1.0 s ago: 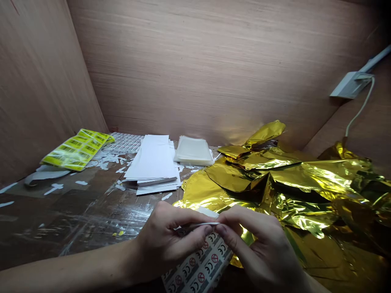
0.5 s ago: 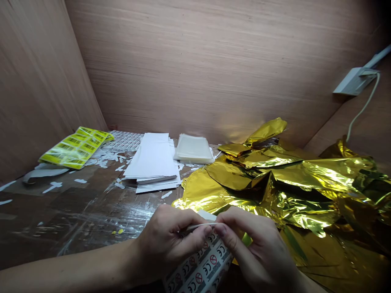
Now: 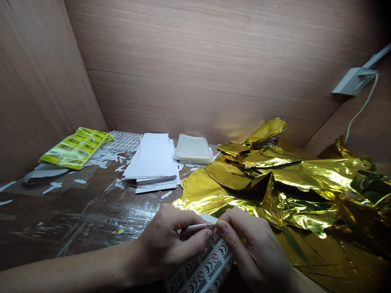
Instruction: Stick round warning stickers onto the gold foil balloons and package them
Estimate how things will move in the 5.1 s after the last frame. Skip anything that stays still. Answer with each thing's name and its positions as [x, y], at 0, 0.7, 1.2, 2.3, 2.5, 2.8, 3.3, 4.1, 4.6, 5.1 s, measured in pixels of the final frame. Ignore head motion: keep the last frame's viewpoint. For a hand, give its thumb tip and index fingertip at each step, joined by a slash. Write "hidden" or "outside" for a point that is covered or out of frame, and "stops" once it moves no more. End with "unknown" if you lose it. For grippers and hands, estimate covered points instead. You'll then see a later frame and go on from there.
sheet of warning stickers: [200, 264] [199, 269] [202, 272] [236, 275] stops
left hand: [207, 235]/[207, 244] [205, 233]/[198, 246] [208, 234]/[190, 249] outside outside outside outside/[221, 292] outside/[222, 292] outside/[221, 292] outside/[223, 290]
right hand: [221, 224]/[223, 243] [216, 230]/[207, 232] [220, 223]/[211, 224] [193, 206]/[194, 214] [194, 206]/[195, 215] [192, 206]/[194, 214] [191, 207]/[193, 212] [193, 209]/[195, 215] [193, 208]/[194, 216] [191, 208]/[192, 213]

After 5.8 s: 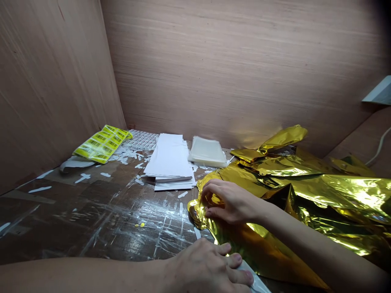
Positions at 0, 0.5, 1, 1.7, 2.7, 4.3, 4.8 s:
sheet of warning stickers: [256, 281] [262, 288] outside outside outside [258, 290] [258, 282]
gold foil balloon: [250, 232] [250, 232] [250, 232] [250, 232] [248, 220] [298, 168] hidden
right hand: [207, 213]/[206, 204] [231, 221]/[228, 223] [273, 272]/[248, 253] [269, 272]/[250, 257] [268, 249]/[272, 255] [319, 163]/[316, 164] unknown

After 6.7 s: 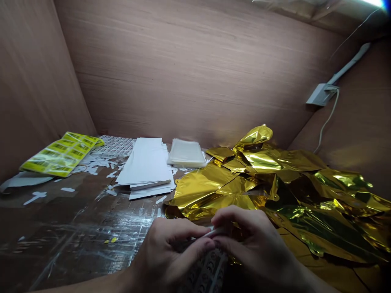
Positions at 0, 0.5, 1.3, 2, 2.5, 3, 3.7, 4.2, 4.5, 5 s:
sheet of warning stickers: [208, 267] [215, 269] [221, 269] [213, 278] [237, 273] [232, 270] [223, 261] [226, 264] [228, 264] [233, 272]
left hand: [212, 246]/[218, 240] [208, 240]/[210, 256] [212, 251]/[203, 273] [211, 257]/[198, 275] [225, 279]/[214, 275] [223, 274]/[207, 262] [210, 262]/[216, 242] [211, 262]/[214, 251] [218, 269]/[209, 258] [229, 284]/[210, 265]
right hand: [213, 239]/[212, 233] [218, 237]/[216, 250] [218, 234]/[219, 253] [220, 249]/[212, 250] [236, 214]/[234, 217] [192, 207]/[192, 210] [184, 211]/[183, 214] [184, 211]/[182, 215] [185, 211]/[179, 215] [177, 200]/[181, 199]

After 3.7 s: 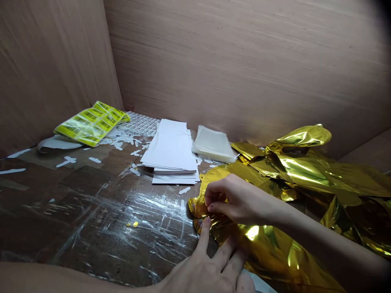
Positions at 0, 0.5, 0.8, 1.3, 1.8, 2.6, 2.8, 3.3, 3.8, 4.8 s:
sheet of warning stickers: [261, 285] [264, 289] [267, 291] outside outside outside outside outside outside outside
gold foil balloon: [254, 232] [254, 232] [254, 232] [254, 232] [254, 232] [257, 216] [257, 214] [290, 174] [319, 188] outside
left hand: [245, 282]/[247, 255] [245, 281]/[243, 264] outside/[238, 271] outside/[239, 280] outside/[241, 277] outside outside outside/[249, 285] outside/[245, 277] outside
right hand: [211, 208]/[210, 211] [210, 208]/[209, 212] [211, 208]/[205, 212] [203, 194]/[207, 193] [265, 278]/[249, 260] [301, 244]/[286, 235] [297, 245]/[288, 240] [342, 169]/[331, 181] unknown

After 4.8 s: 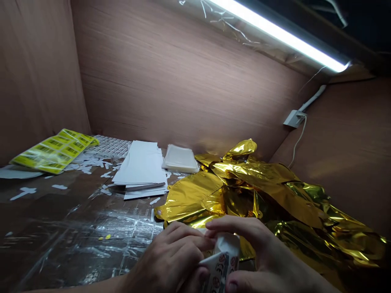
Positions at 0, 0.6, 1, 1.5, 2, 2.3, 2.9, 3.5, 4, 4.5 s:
sheet of warning stickers: [220, 265] [220, 264] [211, 262] [210, 264] [212, 263] [210, 262] [210, 267] [216, 257] [229, 259] [229, 248]
left hand: [200, 264]/[216, 265] [205, 256]/[211, 241] [199, 244]/[202, 255] [197, 248]/[196, 261] [199, 251]/[185, 266] [201, 260]/[181, 265] [204, 254]/[185, 266] [209, 260]/[181, 272] [212, 279]/[198, 283] [209, 275]/[213, 270]
right hand: [226, 292]/[215, 226] [229, 251]/[221, 243] [214, 248]/[210, 224] [211, 231]/[212, 242] [213, 235]/[217, 248] [213, 232]/[216, 247] [208, 241]/[202, 246] [207, 237]/[197, 234] [201, 200]/[200, 205] [171, 207]/[173, 213]

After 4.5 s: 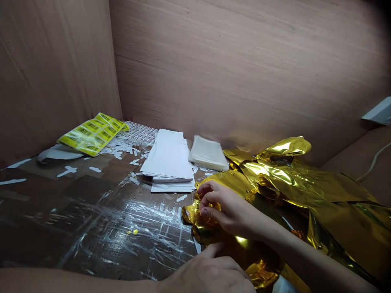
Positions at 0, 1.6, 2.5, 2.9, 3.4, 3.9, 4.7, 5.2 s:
sheet of warning stickers: [284, 286] [272, 291] outside outside outside outside outside outside
gold foil balloon: [229, 232] [229, 232] [241, 218] [368, 118] [313, 189] [320, 193] [348, 213] [348, 213]
left hand: outside outside outside outside outside outside [244, 284]/[234, 260] [257, 280]/[235, 282]
right hand: [202, 209]/[204, 217] [196, 208]/[196, 201] [266, 232]/[268, 240] outside [344, 197]/[331, 197] unknown

